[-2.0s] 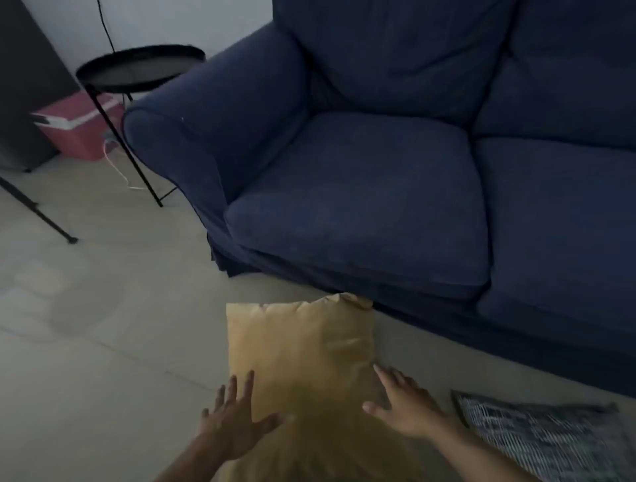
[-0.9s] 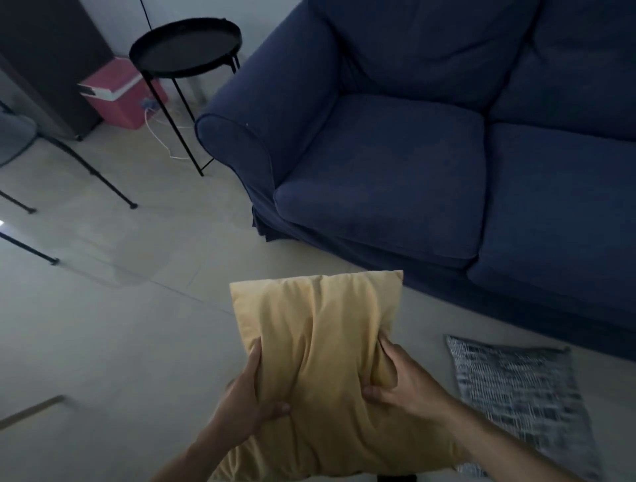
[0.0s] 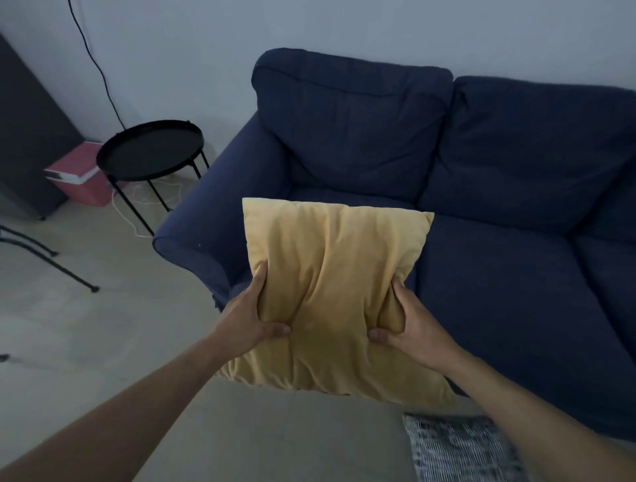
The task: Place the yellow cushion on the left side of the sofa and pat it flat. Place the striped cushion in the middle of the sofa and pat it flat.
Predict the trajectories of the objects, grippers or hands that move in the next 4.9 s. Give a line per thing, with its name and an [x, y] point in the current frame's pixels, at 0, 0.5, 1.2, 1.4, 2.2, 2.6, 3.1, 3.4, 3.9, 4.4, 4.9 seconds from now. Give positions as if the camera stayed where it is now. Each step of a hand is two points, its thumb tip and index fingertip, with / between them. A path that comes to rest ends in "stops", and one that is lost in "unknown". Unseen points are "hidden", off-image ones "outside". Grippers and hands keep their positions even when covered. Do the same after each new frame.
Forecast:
yellow cushion: [333, 300] [341, 214] [348, 174] [351, 174] [319, 172] stops
black and white striped cushion: [462, 452] [462, 452] [462, 452] [462, 452] [462, 452] [462, 452] [462, 452] [462, 452] outside outside outside
left hand: [296, 326]/[263, 257] [308, 223]/[292, 170] [312, 190]/[307, 152] [314, 193]/[306, 155] [413, 267]/[383, 226] [499, 410]/[453, 346] outside/[441, 448] outside/[431, 444] outside/[433, 440] outside/[450, 455] outside/[503, 432]
right hand: [364, 330]/[393, 266] [362, 228]/[382, 186] [369, 203]/[382, 165] [369, 202]/[394, 171] [481, 288]/[509, 257] [577, 417]/[584, 372] outside/[546, 461] outside/[516, 457] outside/[508, 454] outside outside

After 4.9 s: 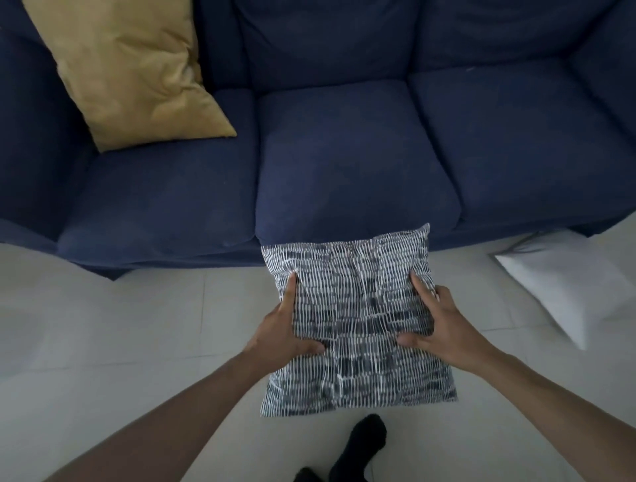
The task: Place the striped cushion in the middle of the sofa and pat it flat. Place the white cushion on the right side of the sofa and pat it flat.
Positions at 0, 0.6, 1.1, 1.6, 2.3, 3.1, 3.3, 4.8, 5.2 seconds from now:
black and white striped cushion: [356, 323] [348, 194] [341, 105] [331, 77] [278, 87] stops
left hand: [332, 352]/[295, 270] [322, 200]/[289, 124] [314, 94]/[290, 20] [305, 62]/outside [327, 42]/[299, 11] [515, 90]/[471, 61] [545, 116]/[502, 85] [599, 280]/[545, 266] [602, 286]/[542, 266]
right hand: [394, 338]/[414, 270] [395, 196]/[418, 122] [378, 92]/[398, 26] [372, 58]/outside [399, 56]/[414, 23] [604, 92]/[619, 57] [632, 120]/outside outside/[634, 236] [608, 270]/[600, 241]

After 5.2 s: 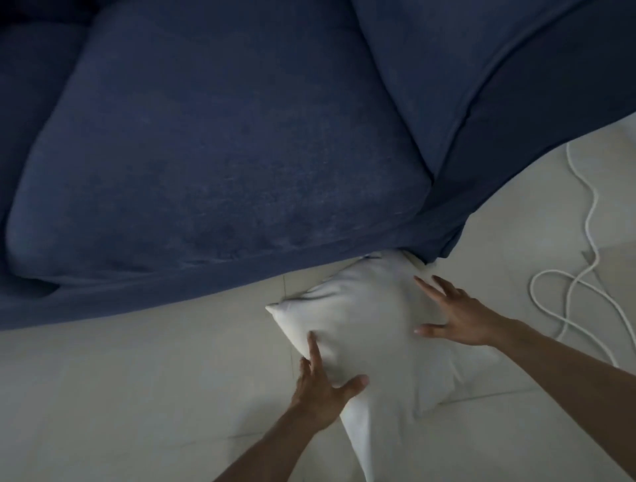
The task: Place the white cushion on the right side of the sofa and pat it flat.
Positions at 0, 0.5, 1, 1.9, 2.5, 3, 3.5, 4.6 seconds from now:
white cushion: [378, 348] [375, 349] [366, 386] outside outside outside outside outside
left hand: [371, 376]/[307, 329] [368, 377]/[307, 328] [350, 418]/[292, 340] outside outside outside outside outside
right hand: [413, 331]/[416, 276] [404, 331]/[413, 277] [392, 371]/[403, 298] unknown

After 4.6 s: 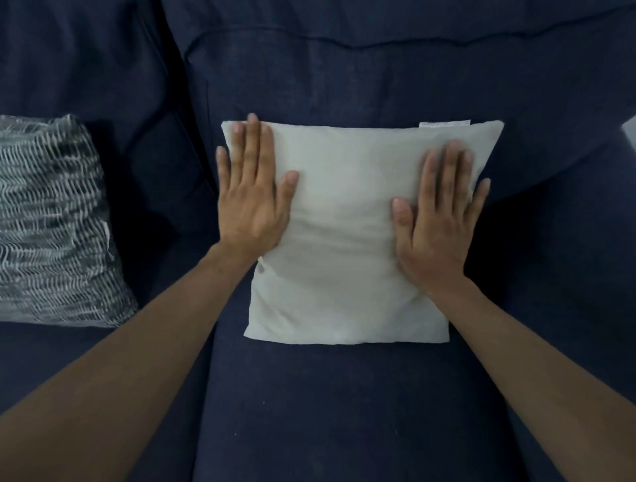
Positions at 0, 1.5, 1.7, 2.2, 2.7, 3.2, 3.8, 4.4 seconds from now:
white cushion: [350, 231] [350, 231] [350, 231] [350, 231] [354, 249] [351, 244] [349, 246] [345, 272]
left hand: [289, 170]/[258, 130] [282, 205]/[242, 170] [360, 275]/[334, 231] [277, 172]/[270, 148] [319, 140]/[299, 147] [306, 139]/[285, 148] [299, 124]/[285, 132] [286, 137]/[278, 107]
right hand: [405, 196]/[443, 155] [408, 212]/[447, 172] [359, 272]/[380, 229] [449, 174]/[448, 150] [419, 152]/[418, 156] [423, 146]/[430, 155] [425, 132]/[429, 143] [397, 138]/[410, 112]

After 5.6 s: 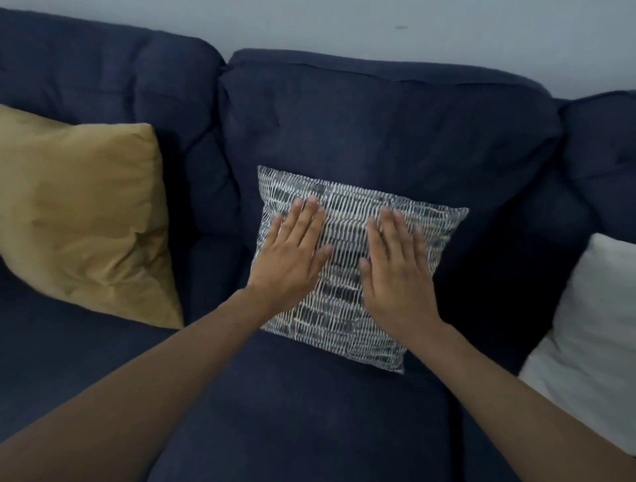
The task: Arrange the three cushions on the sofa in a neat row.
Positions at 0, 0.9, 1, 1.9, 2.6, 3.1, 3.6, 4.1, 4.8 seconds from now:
left hand: [327, 245]/[317, 207] [343, 240]/[344, 206] [332, 239]/[327, 202] [287, 256]/[271, 225] [309, 330]/[313, 297] [303, 337]/[284, 287] [293, 298]/[286, 253] [296, 228]/[290, 189] [299, 193]/[304, 184]
right hand: [367, 256]/[379, 217] [349, 241]/[366, 207] [362, 237]/[388, 206] [354, 296]/[385, 269] [318, 343]/[331, 310] [317, 345]/[351, 310] [346, 305]/[371, 272] [393, 240]/[426, 212] [387, 223]/[389, 206]

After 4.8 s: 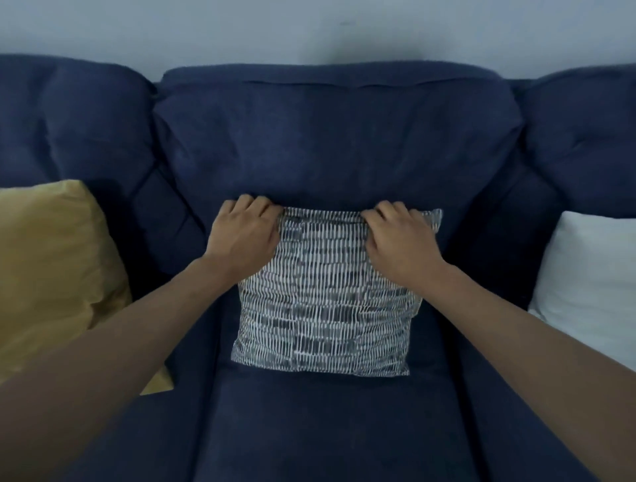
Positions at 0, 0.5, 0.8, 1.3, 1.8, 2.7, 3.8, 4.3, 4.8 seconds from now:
black and white striped cushion: [328, 293] [328, 303] [330, 296] [330, 288] [334, 282] [364, 283] stops
left hand: [273, 222]/[275, 209] [272, 238]/[266, 235] [264, 220]/[251, 227] [269, 203]/[265, 206] [266, 200]/[265, 202] [154, 277]/[138, 213] outside outside outside
right hand: [371, 236]/[369, 217] [392, 248]/[396, 245] [392, 228]/[389, 217] [401, 220]/[395, 217] [396, 209]/[390, 203] [218, 248]/[272, 204] outside [2, 211]/[47, 174] outside

